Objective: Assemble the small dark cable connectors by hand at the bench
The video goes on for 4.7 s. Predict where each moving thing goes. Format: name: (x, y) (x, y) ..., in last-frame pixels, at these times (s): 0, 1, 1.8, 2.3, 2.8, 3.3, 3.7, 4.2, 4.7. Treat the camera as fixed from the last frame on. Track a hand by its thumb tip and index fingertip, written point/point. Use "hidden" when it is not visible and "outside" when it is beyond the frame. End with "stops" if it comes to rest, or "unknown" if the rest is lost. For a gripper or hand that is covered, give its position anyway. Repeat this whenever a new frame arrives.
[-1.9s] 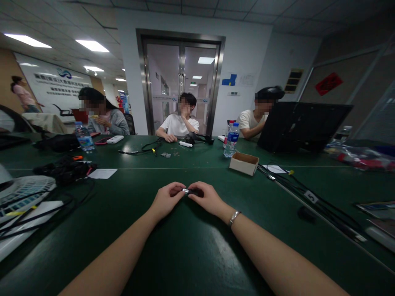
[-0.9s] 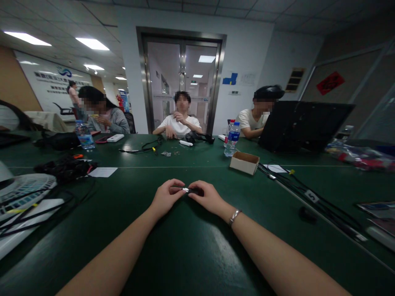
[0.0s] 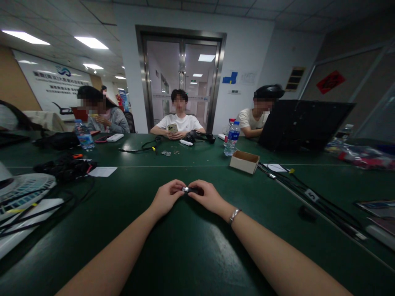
left hand: (184, 192)/(186, 188) (185, 192)/(186, 185) (185, 188)/(184, 191) (185, 190)/(185, 184) (185, 189)/(186, 190) (185, 188)/(184, 195) (185, 186)/(182, 196) (184, 186)/(179, 200) (186, 184)/(187, 181)

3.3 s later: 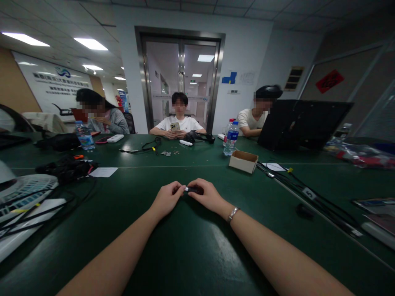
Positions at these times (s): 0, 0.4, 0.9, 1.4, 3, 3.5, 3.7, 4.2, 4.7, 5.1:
small dark connector with metal end: (189, 189) (189, 190) (188, 191) (187, 184) hidden hidden hidden (37, 247) stops
small dark connector with metal end: (304, 211) (304, 211) (304, 211) (304, 211) hidden hidden hidden (189, 195) (193, 195) (194, 195)
left hand: (185, 187)/(184, 194) (185, 186)/(182, 195) (184, 185)/(179, 199) (186, 184)/(187, 180) unknown
right hand: (190, 194)/(188, 189) (190, 194)/(188, 189) (189, 196)/(186, 189) (186, 189)/(187, 185) (269, 172)/(271, 171) (269, 174)/(268, 178) (256, 179)/(257, 181) (187, 201)/(183, 194) (187, 200)/(185, 190) (195, 202)/(186, 189)

